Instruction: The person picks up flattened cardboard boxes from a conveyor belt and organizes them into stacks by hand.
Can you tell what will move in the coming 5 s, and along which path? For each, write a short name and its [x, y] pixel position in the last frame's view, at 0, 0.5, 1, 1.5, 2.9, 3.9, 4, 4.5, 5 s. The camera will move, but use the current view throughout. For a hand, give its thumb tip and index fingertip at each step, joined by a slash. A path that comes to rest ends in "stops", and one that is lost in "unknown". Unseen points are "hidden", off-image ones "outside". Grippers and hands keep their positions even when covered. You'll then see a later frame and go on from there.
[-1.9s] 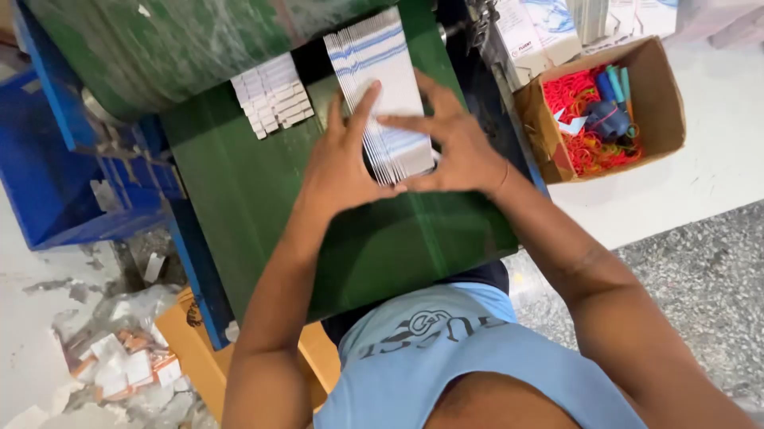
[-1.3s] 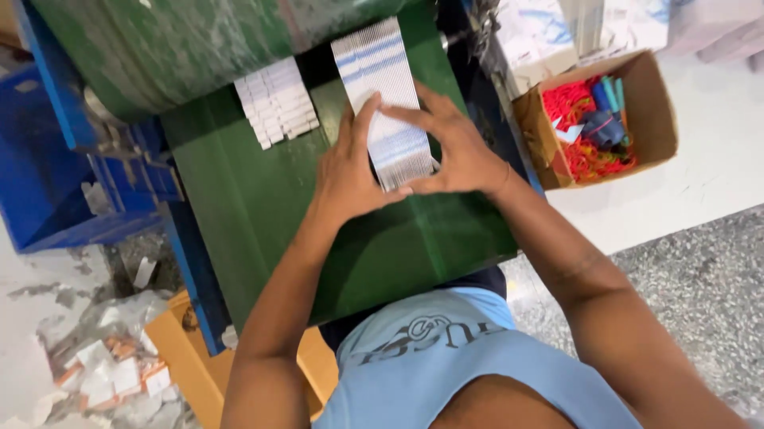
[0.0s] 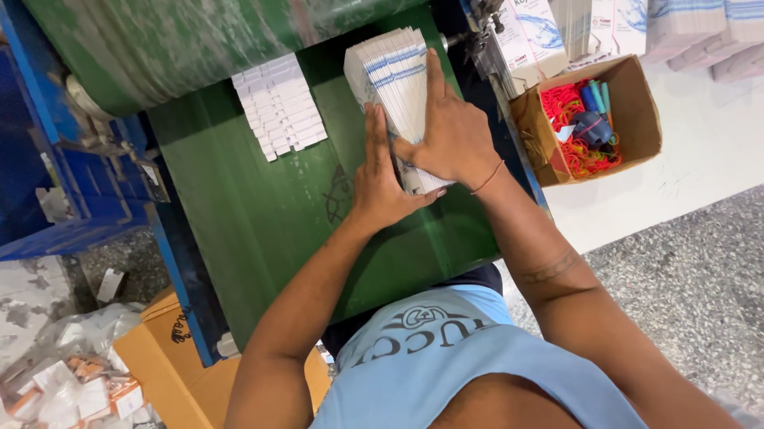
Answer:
thick stack of flattened white-and-blue cartons: [395, 102] [398, 111] [397, 117] [397, 117] [377, 145] [358, 121] [357, 122] [361, 125] [380, 122]
batch of overlapping flat white cartons: [279, 106] [279, 106] [279, 106] [279, 106] [279, 106] [267, 109] [266, 109] [269, 110] [285, 121]
left hand: [443, 193]/[372, 111] [441, 196]/[370, 115] [441, 206]/[370, 120] [439, 207]/[370, 122] [290, 216]/[277, 201] [253, 115]/[238, 105] [252, 115]/[236, 104] [232, 91]/[243, 86] [264, 118]/[255, 100]
right hand: [397, 142]/[443, 48] [397, 148]/[441, 55] [397, 155]/[440, 61] [396, 155]/[443, 59] [382, 182]/[418, 89] [361, 152]/[400, 58] [359, 152]/[400, 58] [363, 157]/[399, 62] [381, 153]/[422, 60]

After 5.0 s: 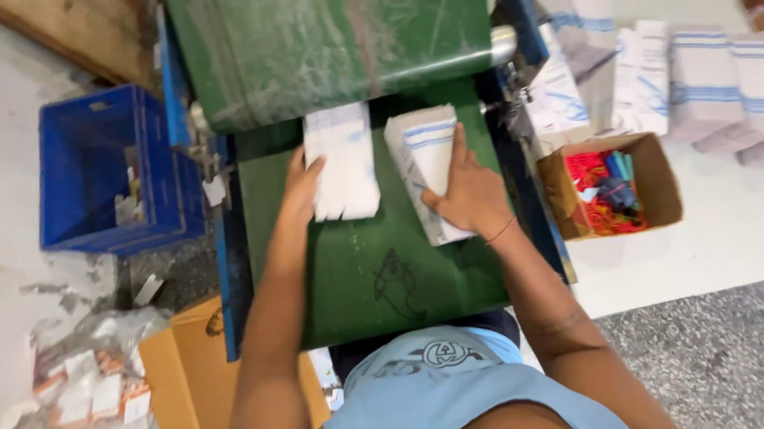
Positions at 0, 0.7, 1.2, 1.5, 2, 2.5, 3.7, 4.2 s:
thick stack of flattened white-and-blue cartons: [427, 169] [460, 182] [451, 151] [444, 152] [444, 146] [451, 155] [552, 268] [511, 253]
batch of overlapping flat white cartons: [341, 162] [471, 221] hidden hidden hidden hidden hidden hidden
fanned bunch of flat Kojent cartons: hidden hidden hidden hidden hidden hidden [414, 105] [481, 114]
left hand: [324, 158]/[318, 143] [468, 280]/[439, 193] [453, 236]/[434, 141] [455, 221]/[434, 140] [446, 220]/[407, 138] [443, 184]/[411, 136] [405, 114]/[380, 100] [519, 263]/[510, 230]
right hand: [425, 195]/[469, 124] [476, 284]/[483, 187] [472, 220]/[470, 150] [458, 223]/[451, 152] [424, 186]/[482, 105] [442, 177]/[476, 108] [587, 284]/[560, 238] [529, 277]/[513, 233]

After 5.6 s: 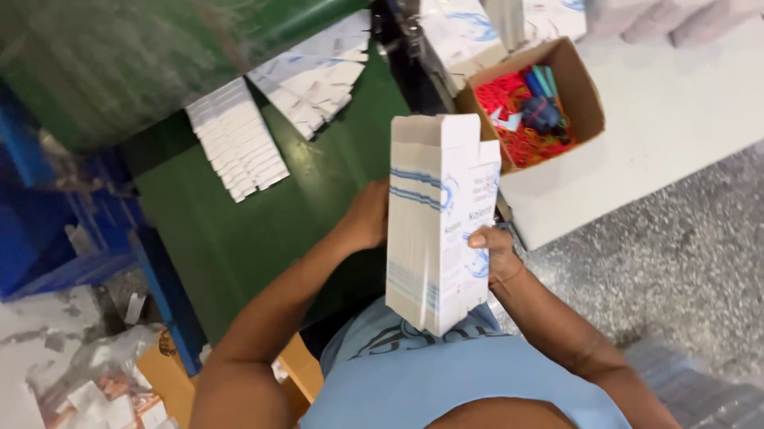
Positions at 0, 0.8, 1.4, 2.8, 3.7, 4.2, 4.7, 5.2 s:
thick stack of flattened white-and-blue cartons: [439, 222] [398, 221] [435, 134] [653, 118] [661, 93] [661, 93] [661, 93] hidden
fanned bunch of flat Kojent cartons: [313, 76] [313, 76] [313, 76] [313, 76] [313, 76] [301, 94] [296, 105] [325, 136]
left hand: [402, 194]/[402, 170] [364, 172]/[384, 151] [396, 217]/[357, 200] [405, 237]/[408, 230] [377, 209]/[378, 202] [338, 163]/[296, 152] [328, 117]/[326, 111] [355, 190]/[330, 159]
right hand: [474, 243]/[434, 204] [431, 224]/[403, 173] [452, 140]/[424, 116] [600, 159]/[686, 108] [633, 60]/[678, 20] [310, 66]/[341, 5] [346, 138]/[344, 113] [385, 161]/[388, 132]

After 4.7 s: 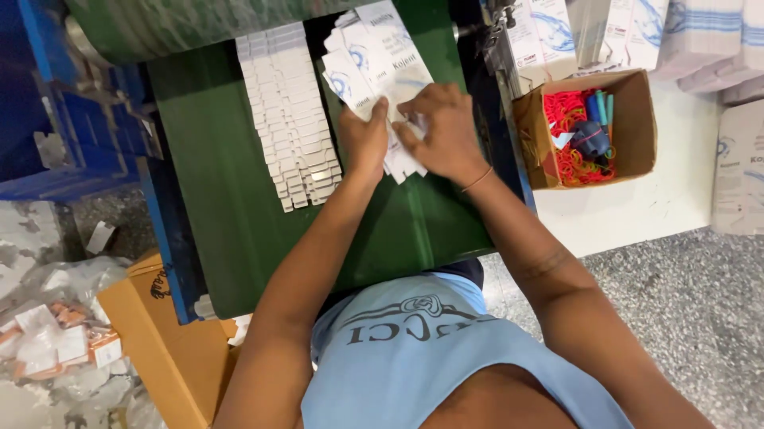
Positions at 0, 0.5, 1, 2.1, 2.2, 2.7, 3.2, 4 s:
fanned bunch of flat Kojent cartons: [380, 86] [452, 126] [413, 153] hidden hidden hidden hidden hidden
large batch of flattened white-and-blue cartons: [289, 117] [289, 117] [292, 135] [289, 107] [296, 114] [286, 113] [326, 174] [379, 95]
left hand: [383, 100]/[380, 93] [405, 186]/[386, 147] [326, 212]/[238, 169] [280, 122]/[244, 91] [271, 126]/[254, 96] [269, 119]/[253, 96] [303, 258]/[276, 205] [388, 184]/[370, 91]
right hand: [402, 128]/[407, 102] [441, 164]/[457, 136] [427, 178]/[433, 156] [302, 64]/[308, 62] [309, 72]/[313, 68] [276, 100]/[271, 56] [336, 259]/[348, 193] [385, 191]/[386, 108]

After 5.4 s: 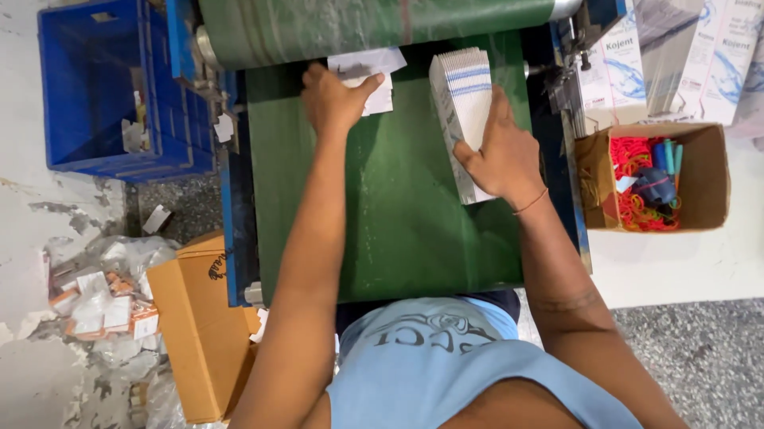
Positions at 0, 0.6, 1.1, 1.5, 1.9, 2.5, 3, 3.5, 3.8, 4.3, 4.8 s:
large batch of flattened white-and-blue cartons: [468, 122] [470, 124] [501, 129] [477, 142] [465, 106] [478, 113] [463, 111] [463, 123] stops
small batch of flat white cartons: [366, 79] [368, 78] [336, 166] [451, 139] hidden hidden hidden hidden hidden hidden hidden
left hand: [380, 80]/[325, 72] [356, 63]/[345, 61] [319, 207]/[304, 178] [474, 261]/[464, 154] [464, 198]/[460, 100] [461, 196]/[462, 98] [475, 207]/[441, 107] [472, 212]/[438, 116] [471, 216]/[438, 119] stops
right hand: [460, 145]/[498, 82] [464, 151]/[501, 86] [489, 160]/[538, 96] [481, 236]/[527, 134] [457, 199]/[476, 115] [470, 189]/[486, 108] [453, 155]/[510, 76] [454, 162]/[508, 84] [455, 164]/[508, 87] [455, 165]/[506, 89] [460, 166]/[513, 89]

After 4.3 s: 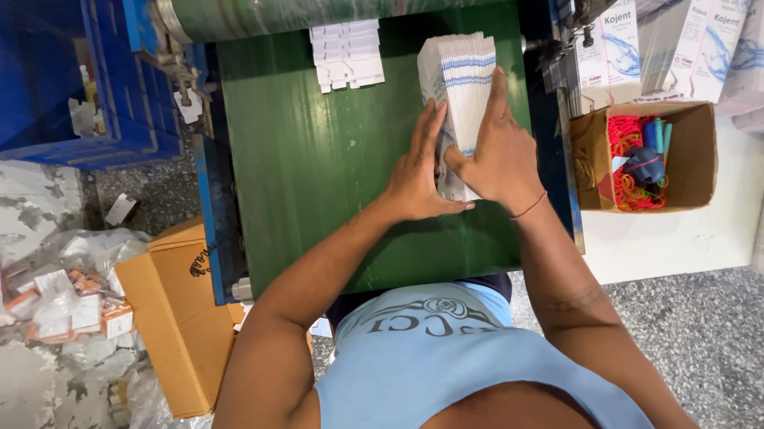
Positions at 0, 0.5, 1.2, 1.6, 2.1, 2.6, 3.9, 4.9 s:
large batch of flattened white-and-blue cartons: [460, 110] [464, 110] [464, 112] [464, 113] [466, 105] [455, 98] [465, 116] [460, 90]
small batch of flat white cartons: [347, 55] [347, 55] [347, 55] [347, 55] [347, 55] [349, 45] [442, 110] hidden
left hand: [468, 206]/[436, 103] [473, 209]/[440, 104] [477, 210]/[445, 107] [478, 210]/[443, 108] [450, 206]/[426, 96] [310, 74]/[313, 77] [459, 205]/[445, 97] [461, 192]/[432, 90]
right hand: [454, 152]/[508, 69] [459, 153]/[515, 68] [461, 157]/[518, 73] [460, 157]/[516, 74] [456, 150]/[513, 64] [443, 138]/[501, 52] [467, 213]/[488, 100] [443, 127]/[510, 34]

